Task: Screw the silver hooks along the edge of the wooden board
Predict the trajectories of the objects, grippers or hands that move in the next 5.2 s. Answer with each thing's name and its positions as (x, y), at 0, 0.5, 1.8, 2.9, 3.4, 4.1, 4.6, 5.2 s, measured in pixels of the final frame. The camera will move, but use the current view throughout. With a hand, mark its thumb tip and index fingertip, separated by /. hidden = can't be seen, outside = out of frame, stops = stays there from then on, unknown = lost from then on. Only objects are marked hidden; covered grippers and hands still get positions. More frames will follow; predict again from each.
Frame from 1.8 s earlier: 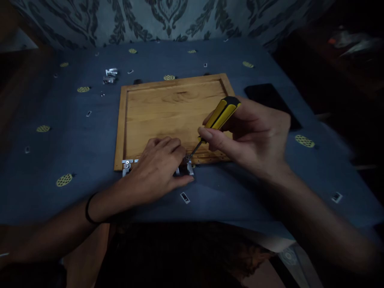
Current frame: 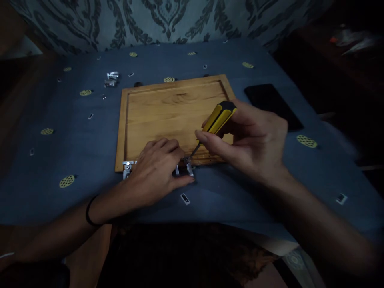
yellow and black screwdriver: (216, 122) (231, 116) (220, 130) (220, 127) (222, 131) (234, 121) (223, 127) (221, 130)
right hand: (186, 138)/(208, 140) (191, 132)/(216, 136) (185, 144)/(212, 143) (188, 149)/(201, 135) (190, 145)/(206, 145) (197, 132)/(213, 136) (189, 142)/(206, 139) (190, 145)/(213, 145)

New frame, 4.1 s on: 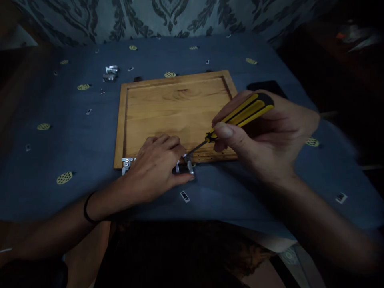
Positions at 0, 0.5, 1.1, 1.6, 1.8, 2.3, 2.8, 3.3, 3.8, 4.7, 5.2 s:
yellow and black screwdriver: (239, 117) (228, 123) (224, 126) (244, 108) (232, 116) (225, 123) (227, 124) (242, 113) (231, 119) (229, 127) (229, 128)
right hand: (200, 128)/(216, 133) (191, 138)/(208, 136) (192, 141)/(215, 142) (214, 116)/(221, 126) (198, 125)/(215, 132) (190, 137)/(214, 139) (187, 134)/(220, 140) (208, 120)/(225, 131) (193, 127)/(220, 135) (218, 124)/(205, 121) (200, 138)/(222, 140)

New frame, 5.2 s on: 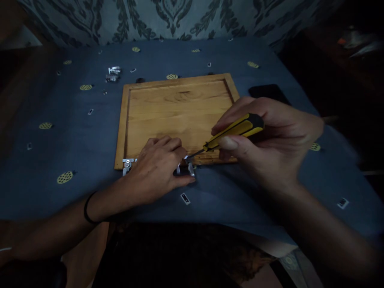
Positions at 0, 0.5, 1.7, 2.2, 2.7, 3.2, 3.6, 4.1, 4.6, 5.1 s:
yellow and black screwdriver: (233, 132) (242, 125) (230, 131) (231, 137) (251, 121) (239, 127) (232, 130) (230, 135) (249, 123) (236, 129)
right hand: (203, 141)/(225, 144) (223, 121)/(220, 121) (206, 136)/(206, 128) (197, 151)/(223, 148) (226, 121)/(233, 129) (220, 124)/(222, 130) (202, 137)/(218, 137) (194, 147)/(232, 146) (229, 119)/(241, 133) (208, 130)/(229, 139)

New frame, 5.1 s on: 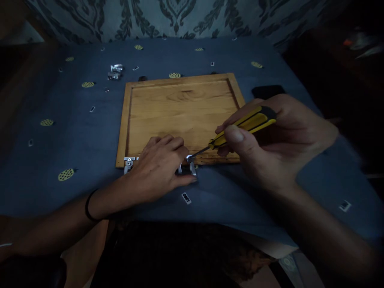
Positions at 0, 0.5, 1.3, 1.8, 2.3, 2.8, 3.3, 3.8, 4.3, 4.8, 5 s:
yellow and black screwdriver: (241, 128) (229, 132) (247, 125) (242, 123) (231, 128) (227, 134) (230, 132) (243, 124) (236, 126) (231, 132) (234, 134)
right hand: (213, 129)/(234, 138) (212, 141)/(211, 129) (231, 125)/(241, 131) (224, 125)/(234, 131) (204, 137)/(224, 137) (204, 144)/(206, 140) (197, 146)/(220, 145) (217, 128)/(229, 132) (201, 137)/(222, 137) (204, 139)/(214, 139) (207, 141)/(208, 141)

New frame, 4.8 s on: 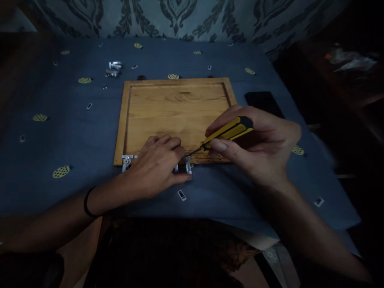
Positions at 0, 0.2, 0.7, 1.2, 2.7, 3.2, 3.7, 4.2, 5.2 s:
yellow and black screwdriver: (226, 134) (229, 136) (227, 139) (253, 125) (223, 140) (221, 136) (222, 136) (236, 128) (223, 132)
right hand: (202, 139)/(211, 140) (204, 142)/(205, 142) (191, 147)/(212, 148) (238, 123)/(223, 128) (202, 146)/(203, 141) (198, 143)/(214, 148) (201, 139)/(214, 148) (224, 127)/(215, 128) (208, 134)/(207, 138)

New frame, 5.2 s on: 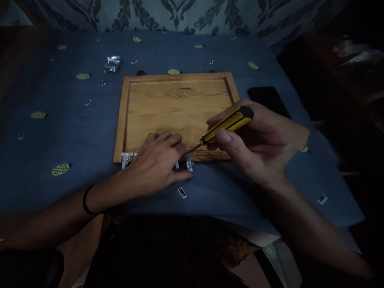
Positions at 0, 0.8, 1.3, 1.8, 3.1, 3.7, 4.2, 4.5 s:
yellow and black screwdriver: (226, 127) (226, 127) (227, 129) (246, 115) (228, 127) (229, 130) stops
right hand: (210, 129)/(209, 134) (200, 139)/(208, 142) (206, 136)/(208, 139) (218, 123)/(218, 122) (197, 140)/(212, 142) (191, 145)/(220, 146) (190, 141)/(224, 144) (186, 141)/(224, 146)

